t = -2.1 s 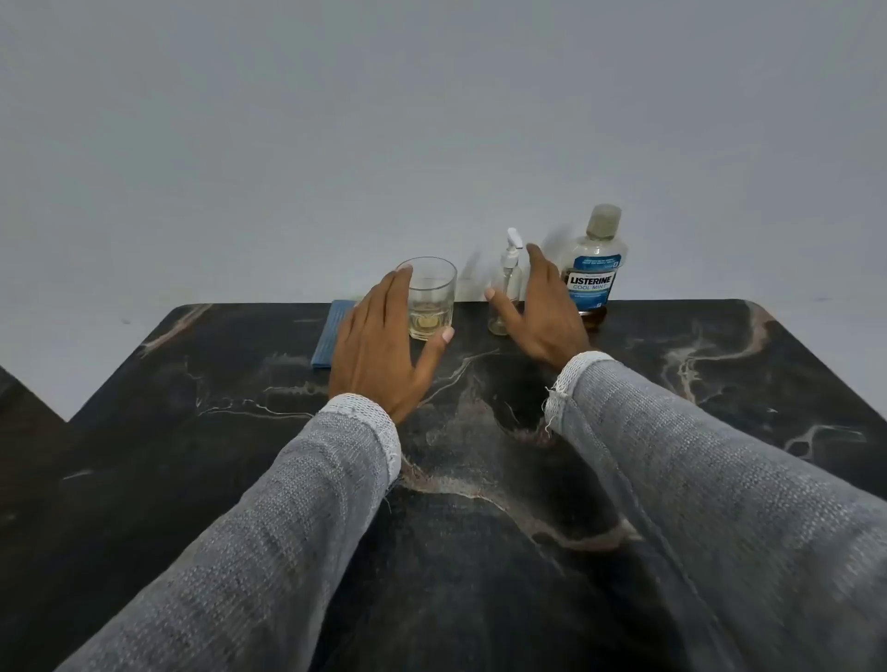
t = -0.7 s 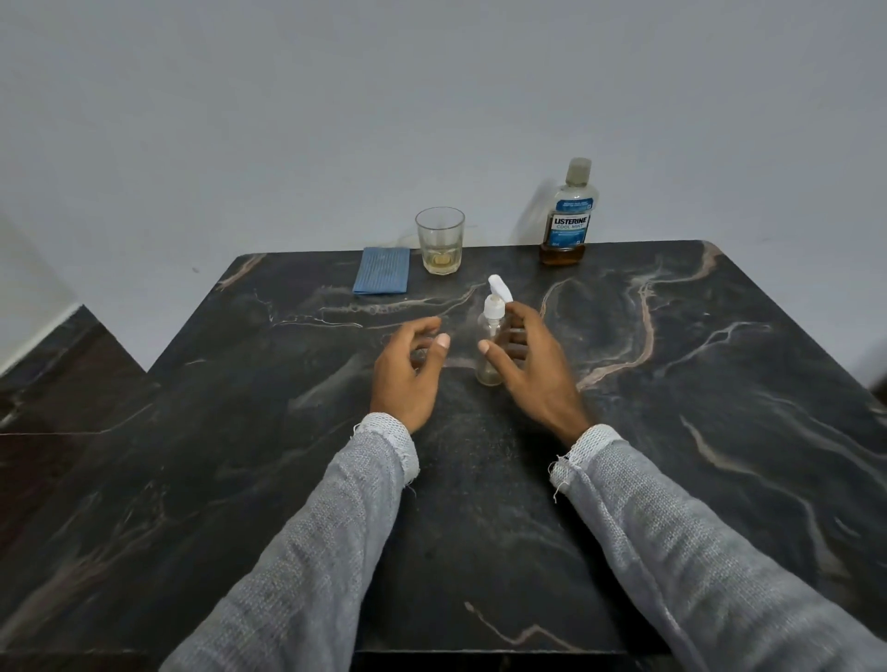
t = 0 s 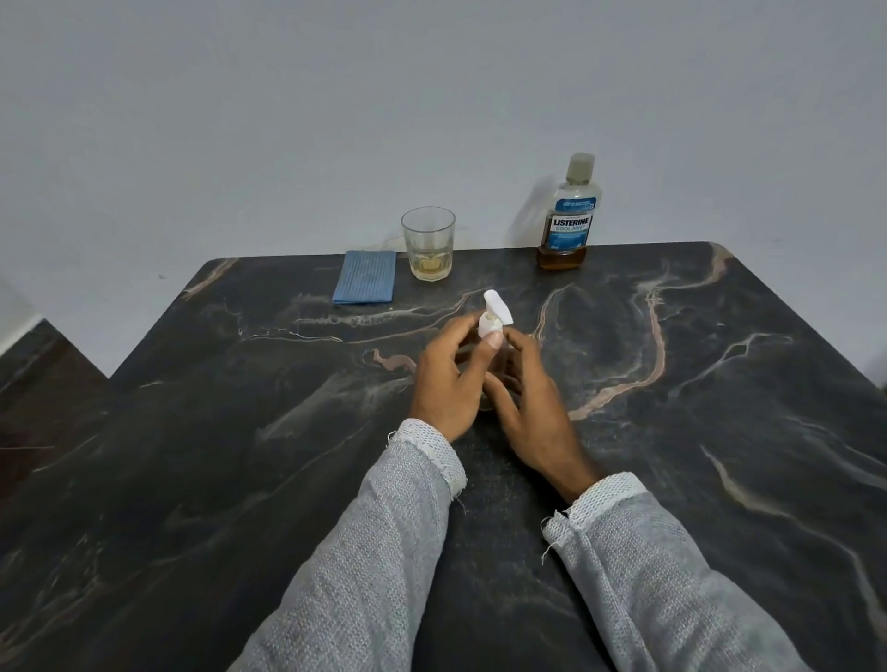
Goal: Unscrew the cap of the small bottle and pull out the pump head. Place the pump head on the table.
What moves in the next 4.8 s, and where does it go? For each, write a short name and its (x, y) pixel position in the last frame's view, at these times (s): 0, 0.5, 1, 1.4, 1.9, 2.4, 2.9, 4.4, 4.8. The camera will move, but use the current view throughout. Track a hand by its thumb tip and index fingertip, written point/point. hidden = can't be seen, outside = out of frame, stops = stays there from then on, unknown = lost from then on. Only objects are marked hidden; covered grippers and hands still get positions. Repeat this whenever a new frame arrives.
white pump head with tube: (491, 323) (490, 323) (491, 324) (491, 323) (491, 322) (490, 320) (470, 221) (400, 346) (400, 346)
left hand: (493, 332)/(500, 313) (504, 332)/(479, 314) (479, 326)/(478, 310) (488, 328)/(482, 302) (481, 327)/(490, 306) (490, 329)/(484, 302) (482, 236)/(453, 200) (415, 355)/(396, 340) (416, 354)/(396, 338)

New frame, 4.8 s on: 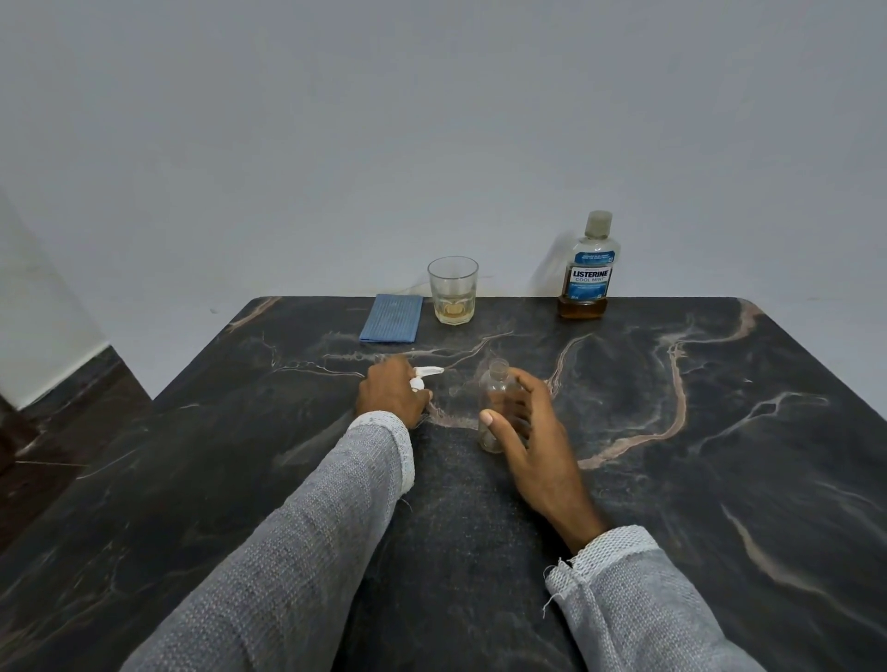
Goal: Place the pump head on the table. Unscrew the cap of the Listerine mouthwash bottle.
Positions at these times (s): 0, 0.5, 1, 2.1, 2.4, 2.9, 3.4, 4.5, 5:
Listerine mouthwash bottle: (589, 276) (589, 276) (589, 276) (589, 276) (589, 276) (589, 276) (589, 276) (598, 293) (645, 385)
translucent Listerine cap: (599, 224) (599, 224) (599, 224) (599, 224) (599, 224) (599, 224) (599, 224) (615, 237) (681, 310)
left hand: (432, 392)/(415, 376) (434, 389)/(411, 379) (435, 391)/(411, 380) (431, 407)/(409, 370) (433, 413)/(409, 370) (438, 362)/(413, 330) (505, 310)/(488, 277) (486, 318)/(472, 288) (499, 424)/(488, 381)
right hand: (484, 413)/(504, 370) (484, 412)/(502, 369) (483, 412)/(501, 371) (486, 416)/(507, 369) (486, 416)/(507, 366) (511, 398)/(533, 358) (577, 290)/(628, 263) (575, 284)/(619, 245) (611, 377)/(676, 313)

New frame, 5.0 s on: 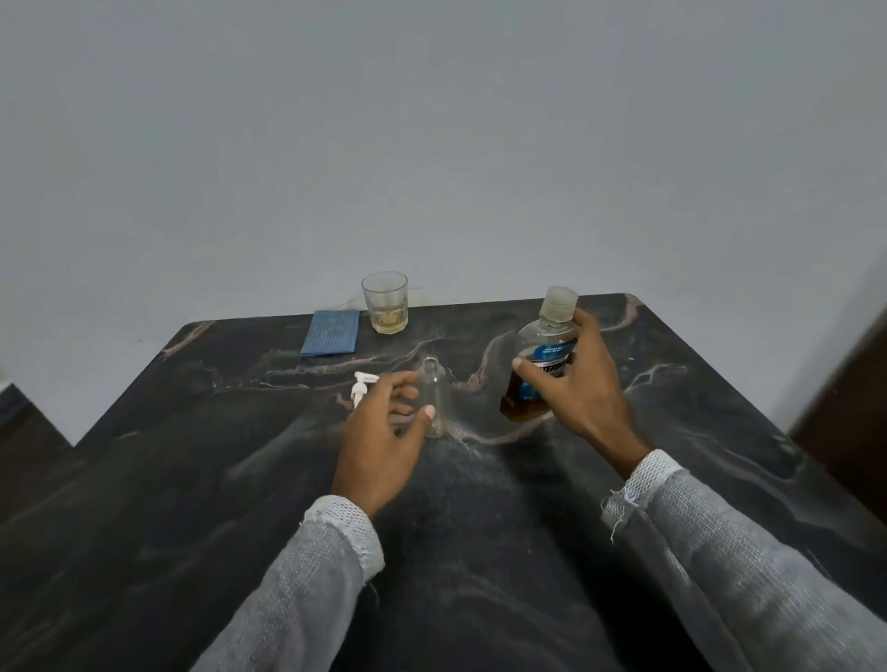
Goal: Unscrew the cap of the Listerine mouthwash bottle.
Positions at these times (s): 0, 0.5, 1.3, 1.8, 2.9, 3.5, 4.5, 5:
Listerine mouthwash bottle: (542, 366) (508, 447) (519, 458) stops
translucent Listerine cap: (559, 305) (517, 388) (526, 381) (524, 400) (533, 401) stops
left hand: (430, 410)/(418, 375) (516, 490)/(484, 423) (537, 482)/(515, 443) (531, 481)/(515, 444) (530, 484)/(517, 444) stops
right hand: (515, 362)/(559, 308) (479, 455)/(525, 377) (474, 360)/(503, 344) (476, 392)/(477, 392) (480, 400)/(480, 399) (514, 410)/(500, 379) (502, 402)/(510, 364) (508, 396)/(510, 370)

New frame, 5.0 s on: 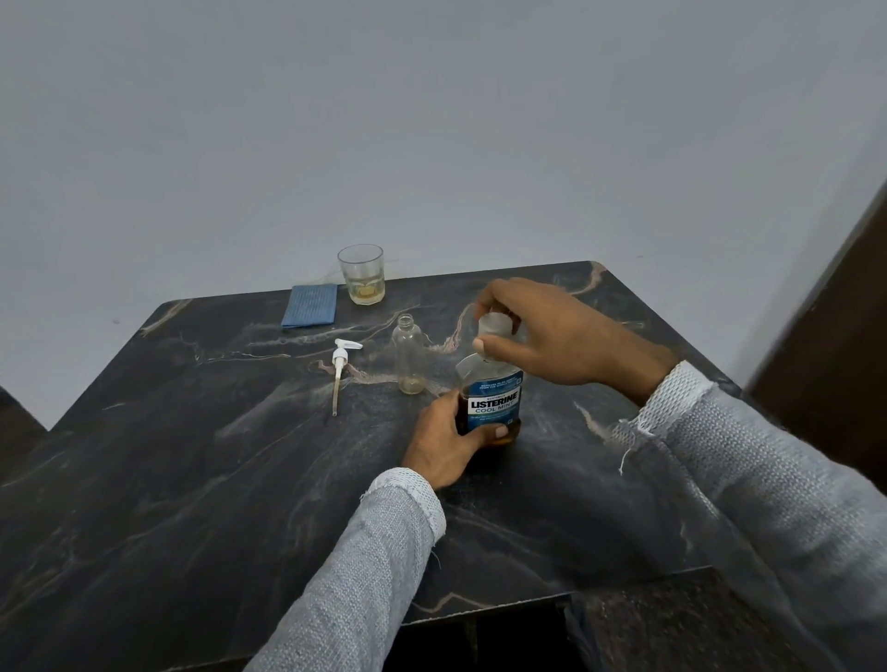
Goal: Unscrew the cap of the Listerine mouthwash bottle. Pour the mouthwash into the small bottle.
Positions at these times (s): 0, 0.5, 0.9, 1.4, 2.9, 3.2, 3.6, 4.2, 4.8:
Listerine mouthwash bottle: (491, 399) (491, 399) (490, 395) (489, 395) (492, 395) (490, 396) (489, 394) (479, 385) (463, 334)
translucent Listerine cap: (495, 330) (496, 328) (543, 278) (585, 337) (576, 367) stops
left hand: (504, 428)/(488, 390) (503, 427)/(486, 389) (503, 428)/(485, 393) (501, 429)/(487, 393) (483, 453)/(474, 396) (414, 384)/(410, 366) (404, 370)/(384, 344) (437, 364)/(416, 334) (417, 380)/(400, 345)
right hand: (474, 338)/(476, 316) (481, 336)/(475, 313) (535, 281)/(524, 261) (572, 336)/(589, 323) (499, 417)/(511, 359) (480, 421)/(497, 372) (476, 411)/(492, 365) (468, 401)/(481, 352) (451, 351)/(465, 303)

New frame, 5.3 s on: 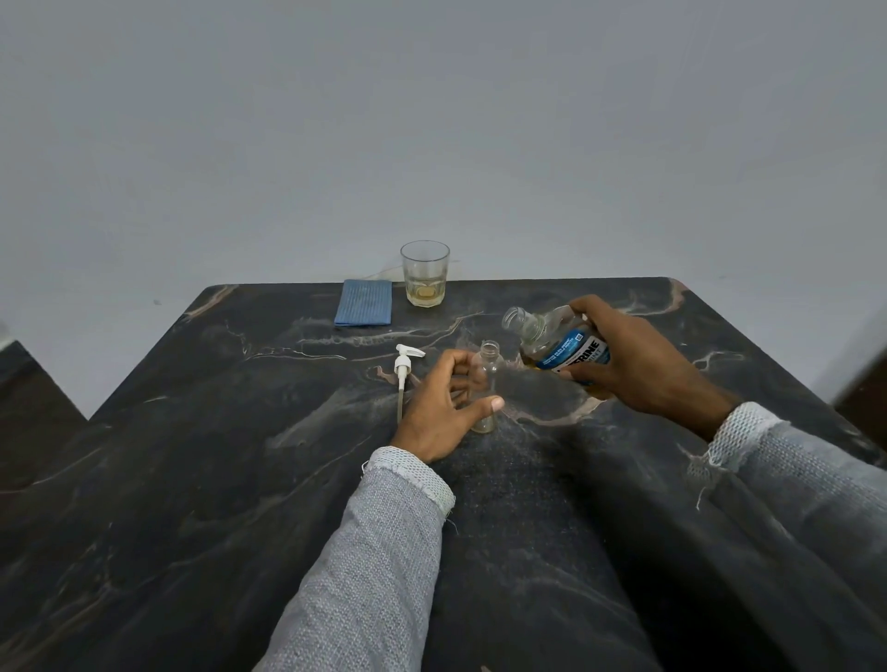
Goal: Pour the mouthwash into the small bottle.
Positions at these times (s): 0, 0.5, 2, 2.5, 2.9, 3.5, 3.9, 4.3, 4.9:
Listerine mouthwash bottle: (568, 346) (565, 337) (563, 333) (563, 331) (562, 325) (563, 321) (564, 318) stops
right hand: (563, 372)/(561, 315) (564, 365)/(559, 307) (567, 355)/(556, 298) (567, 355)/(554, 295) (568, 348)/(554, 288) (569, 344)/(555, 285) (570, 343)/(557, 283) (573, 343)/(558, 283) (577, 340)/(560, 279)

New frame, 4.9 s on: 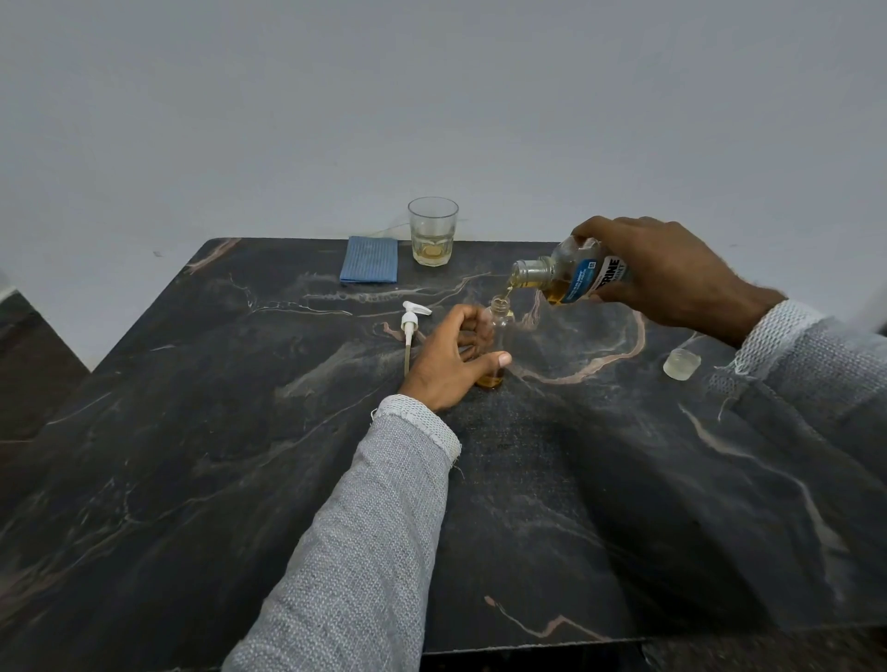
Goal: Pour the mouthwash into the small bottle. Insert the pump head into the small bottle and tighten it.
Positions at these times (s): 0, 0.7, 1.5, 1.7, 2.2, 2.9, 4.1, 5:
Listerine mouthwash bottle: (581, 270) (583, 266) (582, 267) (582, 267) (579, 268) (578, 292) (601, 332) (600, 333)
right hand: (590, 297)/(576, 234) (591, 290)/(579, 229) (590, 289)/(575, 232) (589, 291)/(575, 233) (589, 290)/(572, 232) (571, 320)/(573, 263) (587, 340)/(608, 299) (590, 363)/(625, 304)

